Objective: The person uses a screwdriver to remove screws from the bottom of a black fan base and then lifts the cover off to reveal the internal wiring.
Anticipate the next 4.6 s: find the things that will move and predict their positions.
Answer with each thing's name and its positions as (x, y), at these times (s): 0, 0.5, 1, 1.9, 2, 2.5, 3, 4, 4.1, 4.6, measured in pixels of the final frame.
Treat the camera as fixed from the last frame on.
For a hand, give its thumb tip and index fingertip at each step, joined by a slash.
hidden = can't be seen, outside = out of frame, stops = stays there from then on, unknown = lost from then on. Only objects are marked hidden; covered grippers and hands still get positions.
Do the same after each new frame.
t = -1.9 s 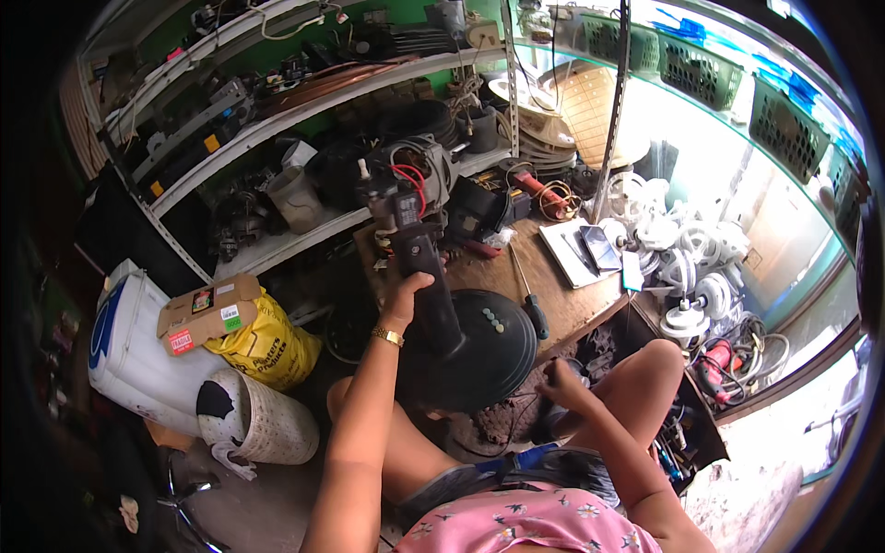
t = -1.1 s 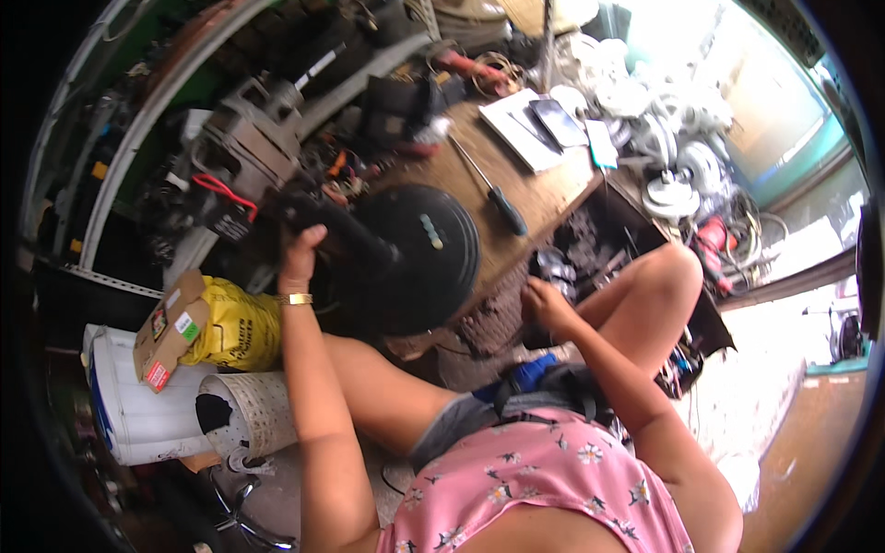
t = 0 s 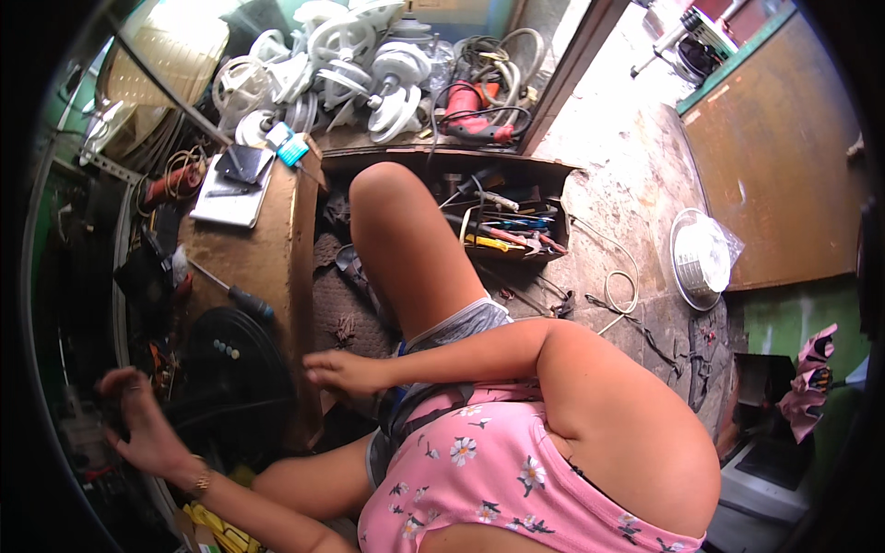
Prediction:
black power cord with plug: (235, 404) (211, 271) (321, 201) (396, 205) (428, 189) (508, 181) (508, 181) (388, 219) hidden hidden
left hand: (100, 420)/(102, 384) (148, 278)/(155, 259) (223, 186)/(239, 170) (280, 247)/(288, 234) (281, 246)/(290, 234) (219, 347)/(218, 334) (209, 433)/(189, 471) (258, 367)/(229, 360) stops
right hand: (307, 380)/(306, 380) (272, 302)/(280, 315) (484, 99)/(464, 110) (504, 274)/(509, 270) (550, 254)/(563, 253) (483, 305)/(484, 300) (478, 305)/(487, 297) (380, 208)/(393, 209) (221, 200)/(229, 205) (48, 343)/(75, 338)

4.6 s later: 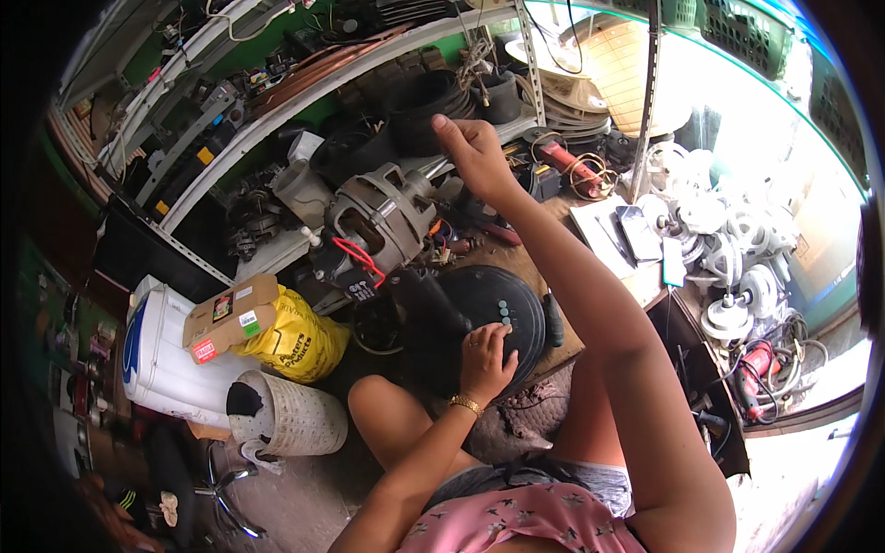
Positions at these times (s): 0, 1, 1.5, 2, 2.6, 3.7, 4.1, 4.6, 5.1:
left hand: (512, 352)/(507, 327) (513, 351)/(506, 326) (512, 351)/(506, 325) (511, 351)/(504, 324) (513, 350)/(507, 329) (502, 336)/(502, 310) (497, 351)/(506, 327) (492, 347)/(500, 324) (503, 354)/(506, 326)
right hand: (430, 120)/(450, 155) (444, 123)/(458, 157) (443, 117)/(454, 149) (434, 118)/(442, 141) (445, 121)/(465, 150) (436, 165)/(466, 176) (664, 283)/(660, 282) (620, 463)/(631, 454) (621, 440)/(630, 434)

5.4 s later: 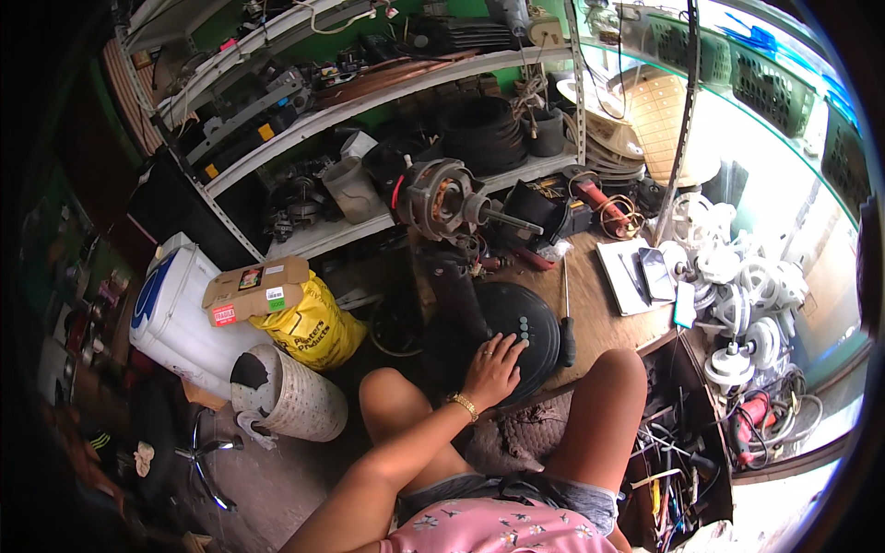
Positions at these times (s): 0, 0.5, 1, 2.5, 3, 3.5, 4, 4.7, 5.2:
black fan with round base and exposed motor: (463, 304) (463, 304) (463, 304) (471, 310) (440, 342) (414, 369) (436, 386) stops
right hand: (615, 467)/(624, 464) (620, 456)/(627, 454) (627, 453)/(634, 454) (539, 196)/(538, 202) (571, 273)/(549, 247) (467, 285)/(459, 272) (478, 317)/(474, 310) (469, 327)/(467, 318) (472, 327)/(471, 317)

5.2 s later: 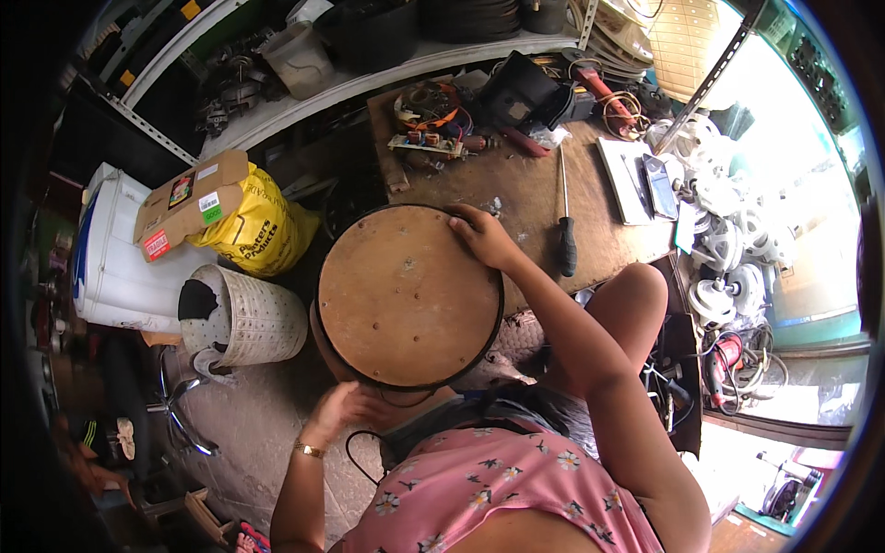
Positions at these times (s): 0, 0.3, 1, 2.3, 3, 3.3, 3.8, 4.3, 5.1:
black fan with round base and exposed motor: (409, 297) (405, 294) (405, 294) (405, 294) (405, 294) (398, 285) stops
long screwdriver with black and teal handle: (567, 220) (560, 217) (617, 231) (538, 216) (529, 204) (507, 178) (479, 165) (523, 175) (539, 184)
left hand: (347, 379)/(370, 386) (306, 308)/(305, 305) (466, 271)/(485, 255) (466, 259)/(481, 255) (465, 258)/(478, 251) (439, 219)/(425, 193) (452, 230)/(446, 210) stops
right hand: (453, 221)/(450, 208) (541, 244)/(559, 213) (722, 204)/(719, 162) (648, 189)/(628, 123) (612, 160)/(609, 117) (554, 105)/(559, 107) (551, 112)/(535, 96) (621, 128)/(581, 99) (650, 148)/(606, 113)

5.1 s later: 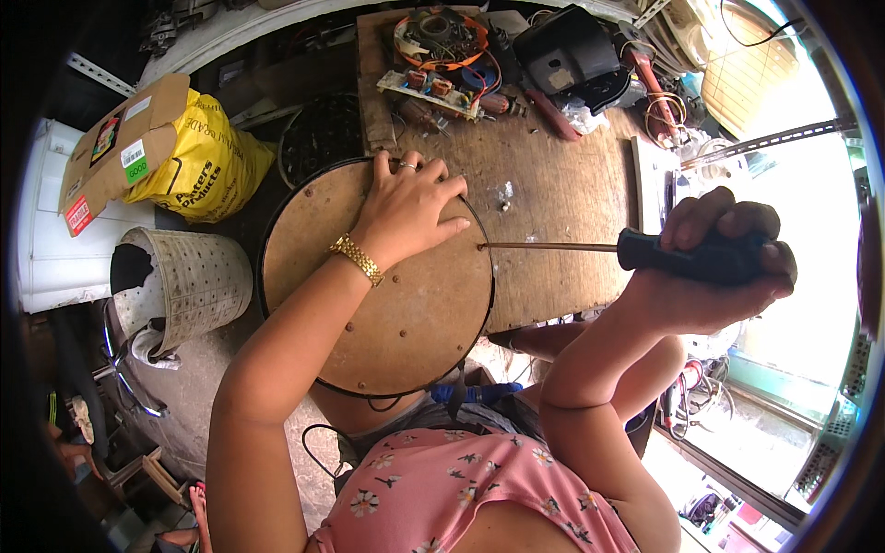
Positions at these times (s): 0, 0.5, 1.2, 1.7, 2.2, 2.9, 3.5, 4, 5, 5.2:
long screwdriver with black and teal handle: (629, 249) (632, 266) (619, 244) (620, 240) (622, 222) (628, 235) (620, 211) (616, 190) (621, 372) (586, 368)
left hand: (456, 222)/(454, 194) (458, 222)/(454, 195) (462, 224)/(459, 201) (457, 221)/(453, 196) (456, 212)/(450, 189) (483, 225)/(503, 205) (509, 219)/(540, 202) (521, 218)/(516, 204) (455, 168)/(459, 176) (415, 197)/(435, 198)
right hand: (786, 310)/(778, 248) (781, 329)/(770, 279) (772, 301)/(765, 234) (771, 268)/(757, 179) (765, 194)/(727, 157) (762, 191)/(721, 159) (751, 159)/(710, 110) (737, 138)/(713, 77) (817, 328)/(794, 242) (804, 296)/(769, 222)

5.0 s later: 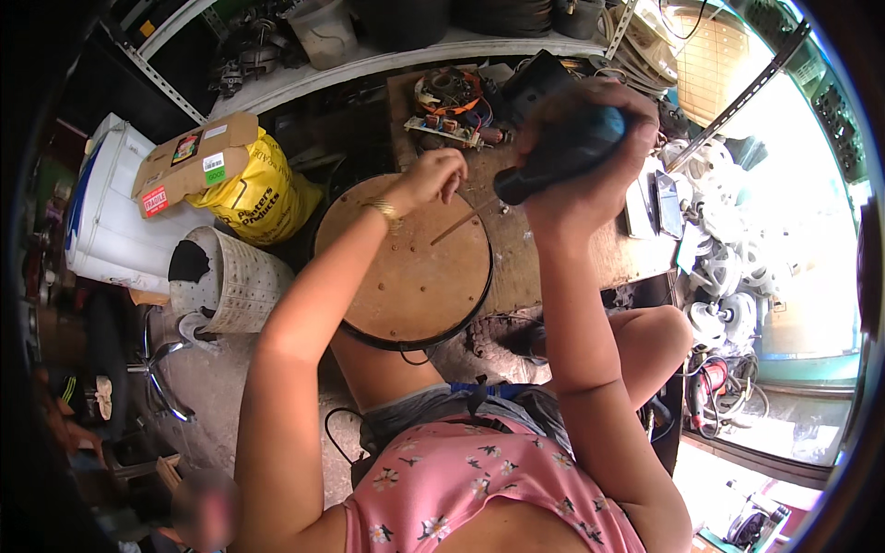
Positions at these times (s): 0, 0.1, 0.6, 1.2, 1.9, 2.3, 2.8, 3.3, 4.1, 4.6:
long screwdriver with black and teal handle: (510, 187) (487, 184) (456, 184) (430, 170) (444, 181) (447, 168) (443, 174) (464, 175) (466, 176) (446, 171)
left hand: (458, 174)/(463, 181) (429, 190)/(443, 192) (422, 241)/(435, 241) (396, 251)/(410, 237) (394, 217)/(413, 207) (406, 219)/(423, 207) (424, 234)/(442, 222) (274, 365)/(276, 361) (360, 492)/(369, 494) (306, 253)/(314, 238)
right hand: (649, 125)/(591, 92) (616, 111)/(556, 88) (570, 104)/(514, 90) (450, 97)/(470, 84) (571, 80)/(496, 78) (533, 68)/(500, 74) (546, 73)/(493, 70) (551, 87)/(538, 81) (548, 94)/(546, 75) (543, 58)/(487, 63)

